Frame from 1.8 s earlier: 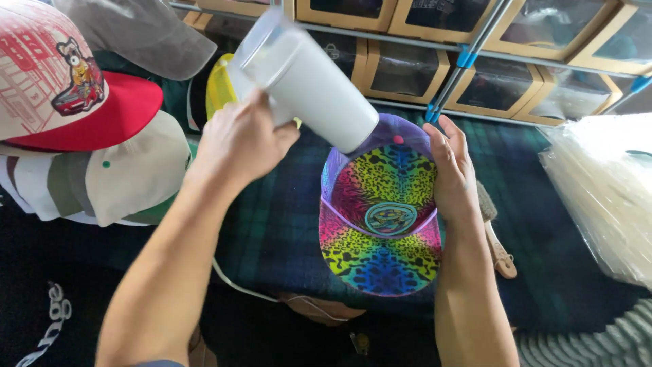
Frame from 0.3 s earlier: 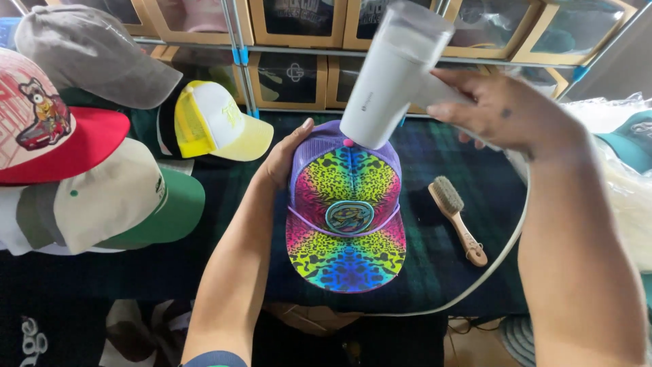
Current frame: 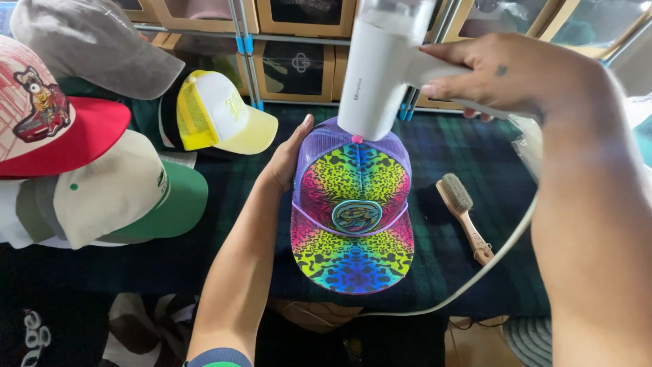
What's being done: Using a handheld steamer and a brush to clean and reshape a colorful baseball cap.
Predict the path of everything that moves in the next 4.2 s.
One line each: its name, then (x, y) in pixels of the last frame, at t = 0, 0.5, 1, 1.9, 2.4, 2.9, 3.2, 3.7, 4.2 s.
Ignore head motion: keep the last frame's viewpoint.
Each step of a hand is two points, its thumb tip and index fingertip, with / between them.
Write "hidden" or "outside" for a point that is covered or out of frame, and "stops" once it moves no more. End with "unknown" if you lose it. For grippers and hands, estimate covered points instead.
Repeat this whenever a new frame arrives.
white handheld steamer: (387, 66) (378, 62) (450, 118) (476, 147) (466, 188) (472, 173) (457, 174) (442, 157) (411, 74)
left hand: (312, 116)/(346, 135) (299, 127)/(325, 130) (292, 132)/(313, 140) (294, 134)/(315, 147) (299, 142)/(304, 139) (299, 141)/(297, 136) (299, 140)/(297, 135) (296, 141)/(304, 142) (291, 136)/(311, 149)
right hand: (430, 89)/(413, 61) (418, 75)/(412, 60) (483, 144)/(471, 139) (480, 198)/(486, 171) (473, 226)/(471, 215) (469, 219)/(476, 201) (464, 211)/(459, 198) (456, 186)/(448, 180) (443, 94)/(433, 104)

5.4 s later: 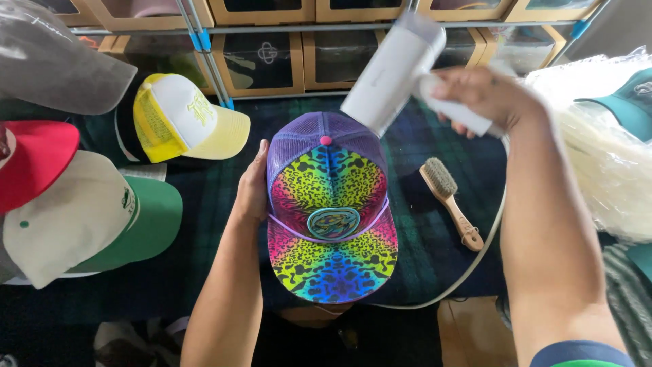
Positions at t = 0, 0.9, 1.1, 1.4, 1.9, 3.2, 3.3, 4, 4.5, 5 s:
white handheld steamer: (395, 76) (419, 138) (426, 155) (378, 109) (448, 218) (442, 212) (432, 175) (470, 228) (201, 251) (251, 244)
left hand: (265, 142)/(294, 149) (300, 124)/(308, 112) (289, 126)/(307, 112) (290, 126)/(305, 110) (285, 124)/(307, 114) (281, 126)/(304, 114) (283, 124)/(306, 114) (229, 164)/(249, 142) (255, 283)/(255, 277) (283, 267)/(264, 257)
right hand: (436, 90)/(424, 86) (427, 218)/(448, 163) (445, 238)/(458, 177) (411, 172)/(405, 115) (424, 273)/(451, 247) (425, 266)/(443, 257) (428, 242)/(451, 206) (454, 298)/(473, 279) (338, 226)/(334, 215) (330, 127)/(324, 113)

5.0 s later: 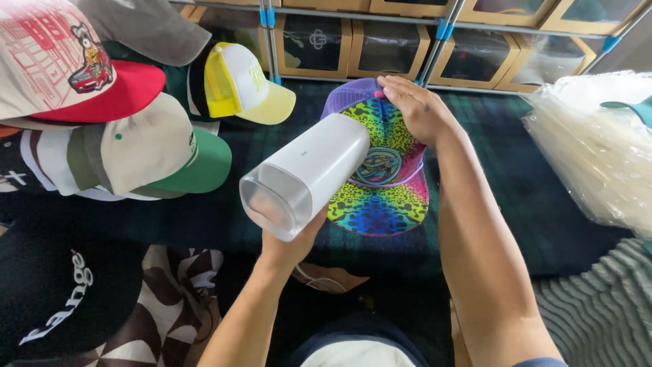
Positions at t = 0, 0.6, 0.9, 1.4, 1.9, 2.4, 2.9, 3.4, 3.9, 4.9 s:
white handheld steamer: (304, 176) (307, 191) (343, 66) (370, 54) (353, 63) (298, 190) (371, 69) (349, 217) (379, 213) (299, 188)
left hand: (330, 198)/(310, 193) (337, 207)/(315, 181) (367, 118)/(319, 97) (351, 93)/(328, 95) (336, 109)/(328, 108) (346, 190)/(334, 165) (363, 122)/(340, 102) (322, 227)/(320, 208) (331, 219)/(330, 222) (312, 206)/(303, 195)
right hand: (384, 85)/(377, 78) (387, 84)/(378, 77) (390, 81)/(375, 78) (398, 80)/(372, 84) (402, 78)/(372, 80) (404, 82)/(382, 74) (411, 95)/(411, 110) (403, 85)/(383, 78) stops

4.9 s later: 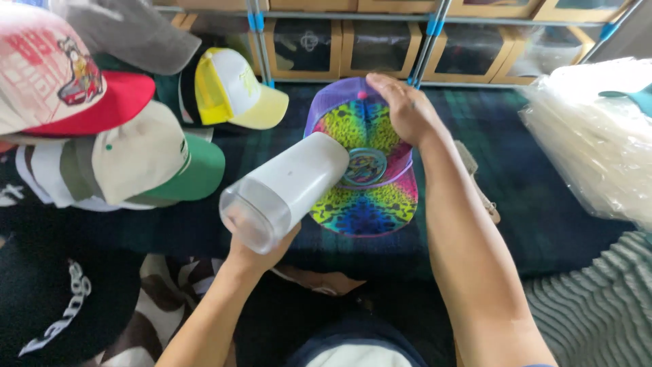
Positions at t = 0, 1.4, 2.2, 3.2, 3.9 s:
white handheld steamer: (283, 192) (254, 125) (334, 23) (371, 102) (419, 34)
left hand: (297, 209)/(287, 198) (259, 144)/(259, 159) (319, 34)/(296, 40) (389, 156)/(388, 131) (312, 92)/(334, 109)
right hand: (384, 83)/(365, 75) (379, 84)/(361, 76) (394, 87)/(379, 78) (374, 192)/(389, 132) (464, 61)/(460, 29)

